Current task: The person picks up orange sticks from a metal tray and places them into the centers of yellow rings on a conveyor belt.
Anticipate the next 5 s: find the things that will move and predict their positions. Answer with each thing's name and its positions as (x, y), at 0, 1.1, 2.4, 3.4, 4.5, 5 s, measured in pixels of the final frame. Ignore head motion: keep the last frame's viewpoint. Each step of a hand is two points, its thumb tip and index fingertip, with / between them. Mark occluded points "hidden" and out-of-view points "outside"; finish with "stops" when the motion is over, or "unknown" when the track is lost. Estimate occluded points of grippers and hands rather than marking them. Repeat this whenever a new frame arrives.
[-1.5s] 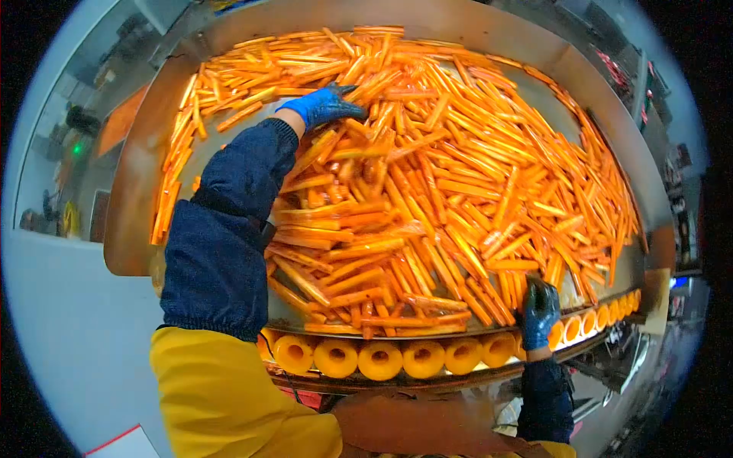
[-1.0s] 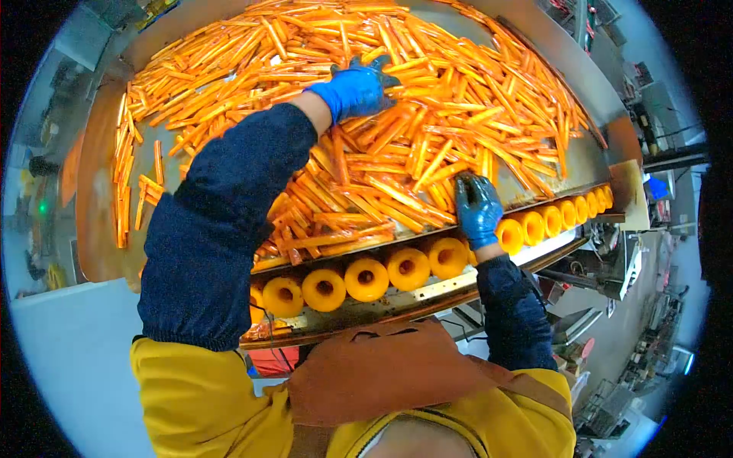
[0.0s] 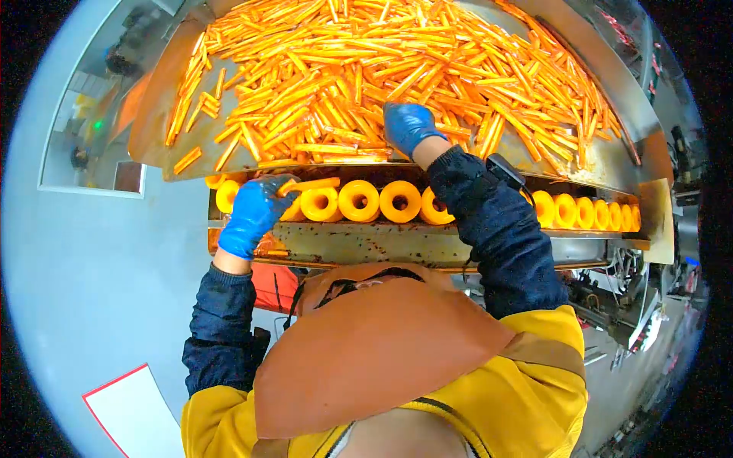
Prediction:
bunch of orange sticks: (307, 185) (312, 185) (264, 198) hidden hidden hidden
bunch of orange sticks: (389, 117) (370, 196) (328, 201) hidden hidden hidden
bunch of orange sticks: hidden hidden hidden (367, 130) (279, 198) hidden
left hand: (296, 196)/(289, 180) (329, 195)/(329, 175) (265, 182)/(265, 172) (251, 135)/(251, 128) stops
right hand: (390, 123)/(394, 118) (373, 192)/(368, 189) (326, 208)/(327, 182) (341, 142)/(344, 129) (275, 203)/(275, 188) (344, 138)/(349, 112)

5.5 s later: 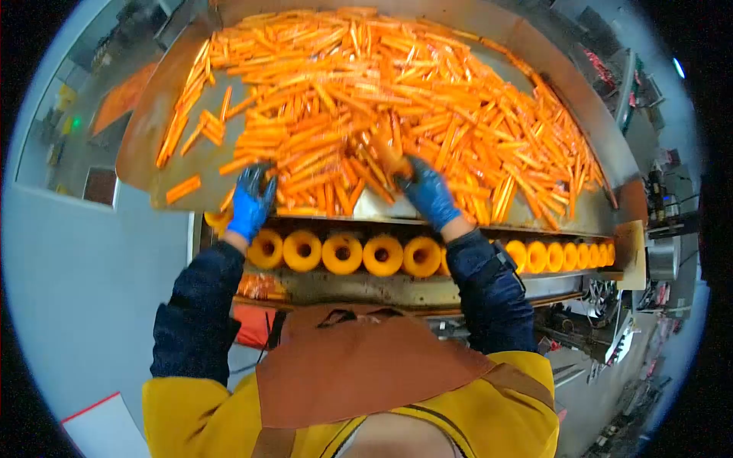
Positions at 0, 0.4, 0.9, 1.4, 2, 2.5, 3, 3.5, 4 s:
bunch of orange sticks: (391, 158) (441, 218) (344, 249) (358, 239) (366, 225) (318, 239) hidden hidden hidden
bunch of orange sticks: hidden hidden hidden hidden hidden hidden (430, 190) (431, 196) (321, 240)
right hand: (398, 178)/(405, 162) (438, 212)/(431, 204) (357, 267)/(358, 254) (370, 256)/(371, 240) (352, 234)/(348, 217) (303, 242)/(302, 232) (430, 203)/(434, 194) (413, 200)/(416, 190) (309, 249)/(313, 236)

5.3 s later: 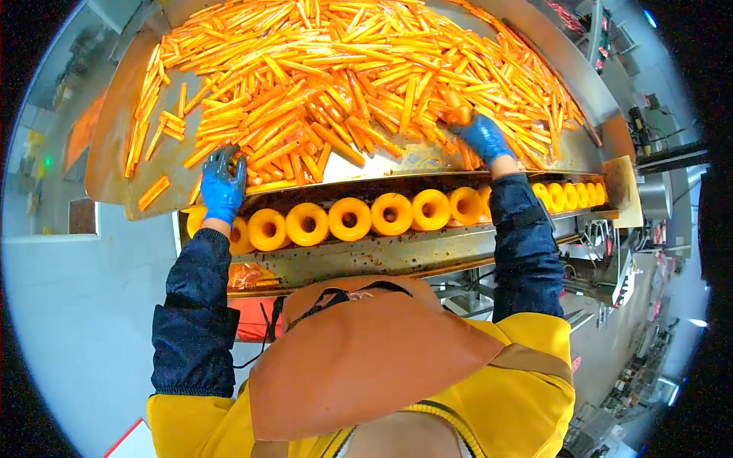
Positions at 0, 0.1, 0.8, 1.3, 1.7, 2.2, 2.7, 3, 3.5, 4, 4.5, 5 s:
bunch of orange sticks: (455, 111) (467, 138) (329, 199) (295, 212) (294, 220) (277, 230) hidden hidden hidden hidden hidden hidden
bunch of orange sticks: hidden hidden hidden hidden hidden hidden (280, 147) (369, 88) (323, 198) (312, 221) (306, 217) hidden
right hand: (447, 129)/(458, 123) (452, 124)/(457, 127) (315, 208)/(320, 207) (282, 220)/(281, 203) (287, 217)/(285, 205) (272, 227)/(269, 214) (296, 149)/(285, 130) (345, 101)/(344, 95) (316, 216)/(311, 209) (324, 228)/(320, 213) (320, 220)/(317, 215) (361, 173)/(353, 159)

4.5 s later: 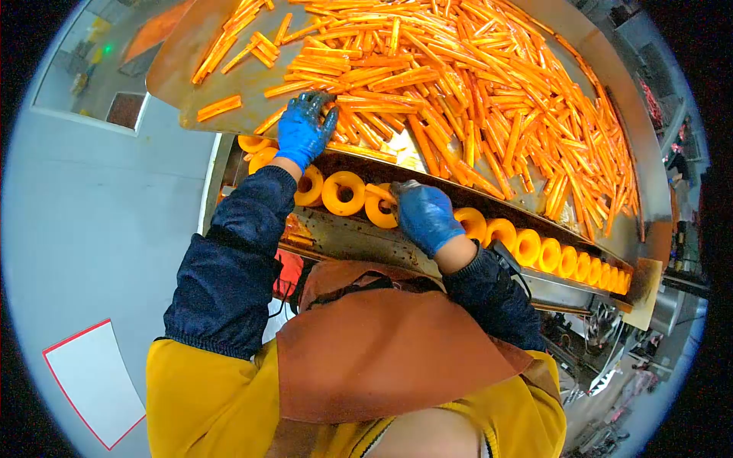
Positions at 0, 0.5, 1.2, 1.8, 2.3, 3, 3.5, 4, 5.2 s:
bunch of orange sticks: hidden hidden (449, 109) (440, 71) (363, 60) (320, 164) (323, 184) (362, 206) (378, 194)
bunch of orange sticks: hidden hidden hidden (468, 136) (535, 191) (485, 222) (434, 215) hidden hidden
left hand: (334, 110)/(330, 98) (335, 110)/(332, 97) (450, 156)/(458, 145) (443, 86)/(442, 70) (358, 50)/(364, 30) (314, 144)/(314, 131) (313, 161)/(311, 151) (367, 190)/(366, 183) (396, 201)/(398, 190)
right hand: (397, 204)/(394, 197) (454, 176)/(452, 160) (467, 153)/(479, 145) (472, 153)/(475, 148) (527, 188)/(521, 177) (466, 220)/(466, 220) (425, 213)/(437, 195) (411, 201)/(406, 188) (424, 222)/(429, 213)

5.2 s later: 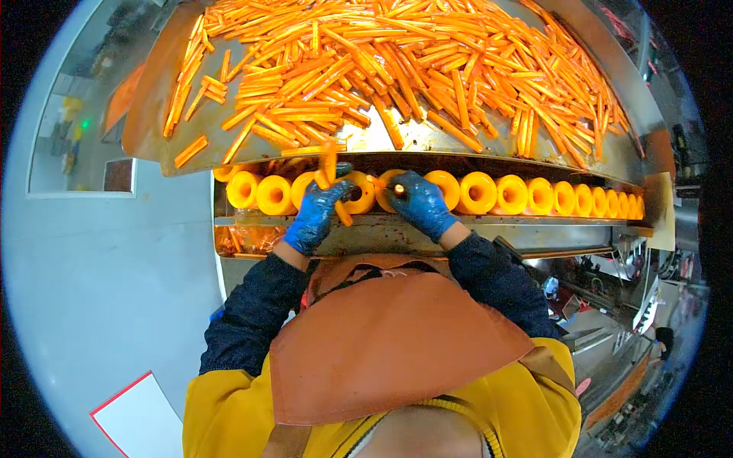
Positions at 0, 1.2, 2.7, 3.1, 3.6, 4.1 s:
bunch of orange sticks: (295, 124) (295, 124) (269, 113) (294, 166) (270, 203) hidden
bunch of orange sticks: hidden hidden (359, 113) (359, 113) (359, 113) (342, 128)
left hand: (348, 184)/(351, 175) (302, 183)/(293, 161) (257, 94)/(256, 93) (282, 162)/(282, 167) (254, 213)/(251, 199) (270, 190)/(272, 181)
right hand: (389, 197)/(392, 187) (361, 162)/(369, 149) (318, 186)/(324, 173) (298, 176)/(298, 159) (323, 174)/(321, 155) (362, 131)/(359, 113)

